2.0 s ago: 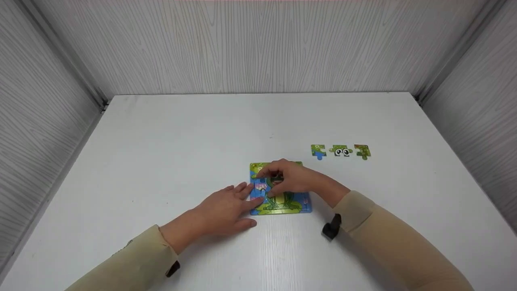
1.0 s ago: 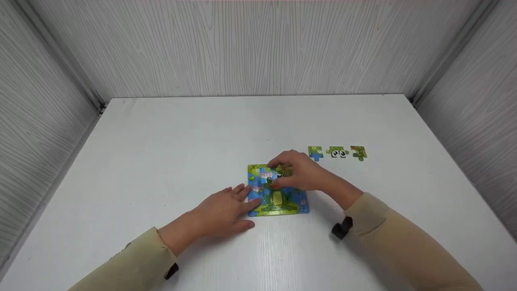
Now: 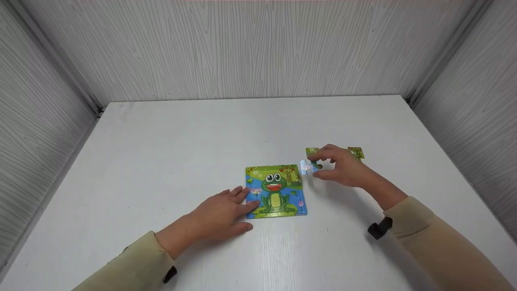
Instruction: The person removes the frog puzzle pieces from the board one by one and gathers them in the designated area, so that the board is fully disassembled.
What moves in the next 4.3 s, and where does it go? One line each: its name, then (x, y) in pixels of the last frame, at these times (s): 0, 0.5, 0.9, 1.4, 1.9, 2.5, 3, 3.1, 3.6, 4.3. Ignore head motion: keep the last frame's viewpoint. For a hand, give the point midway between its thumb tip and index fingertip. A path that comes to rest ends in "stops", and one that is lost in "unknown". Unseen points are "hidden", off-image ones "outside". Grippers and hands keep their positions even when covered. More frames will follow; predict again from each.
blue puzzle piece with pink lotus: (309, 167) (318, 169) stops
right hand: (308, 164) (317, 166) (318, 168) (317, 169) (317, 170) (296, 173) (272, 181) stops

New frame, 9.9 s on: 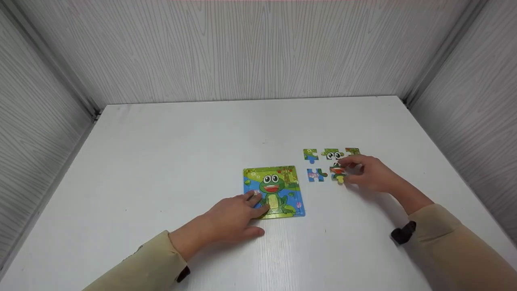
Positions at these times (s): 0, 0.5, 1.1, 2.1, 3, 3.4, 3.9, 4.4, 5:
right hand: (338, 168) (338, 168) (338, 168) (300, 173) (278, 187) stops

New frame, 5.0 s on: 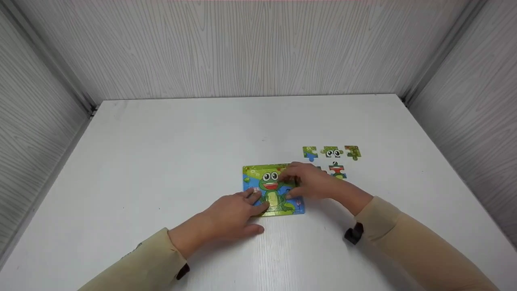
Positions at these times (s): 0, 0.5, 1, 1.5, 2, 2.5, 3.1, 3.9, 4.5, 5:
green and blue edge puzzle piece: (288, 185) (287, 186) (298, 175) (326, 163) (351, 162) (359, 166) (359, 170) stops
left hand: (263, 212) (263, 212) (262, 212) (263, 212) (262, 212) (263, 212) (262, 212) (262, 212) (261, 208) (250, 217)
right hand: (279, 186) (279, 185) (291, 172) (320, 160) (345, 157) (354, 161) (355, 165) (356, 166) (334, 159) (282, 175)

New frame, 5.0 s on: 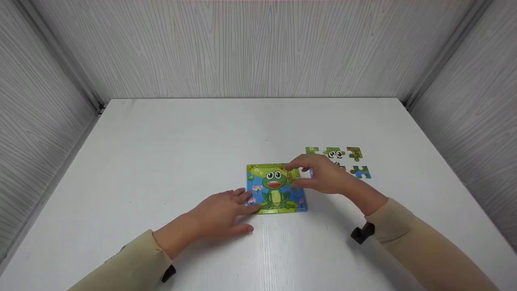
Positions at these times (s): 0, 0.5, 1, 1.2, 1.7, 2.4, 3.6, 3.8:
lily pad corner puzzle piece: (261, 201) (261, 201) (262, 201) (262, 201) (263, 201) (262, 200) (269, 189) (276, 185)
right hand: (286, 173) (262, 187) (260, 191) (260, 191) (260, 191) (260, 191) (264, 179) (274, 176)

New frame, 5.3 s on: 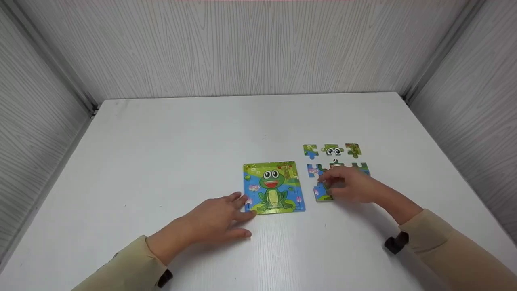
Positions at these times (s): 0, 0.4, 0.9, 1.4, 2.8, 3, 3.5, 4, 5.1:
right hand: (320, 183) (320, 184) (322, 181) (313, 175) (268, 192) (267, 193) stops

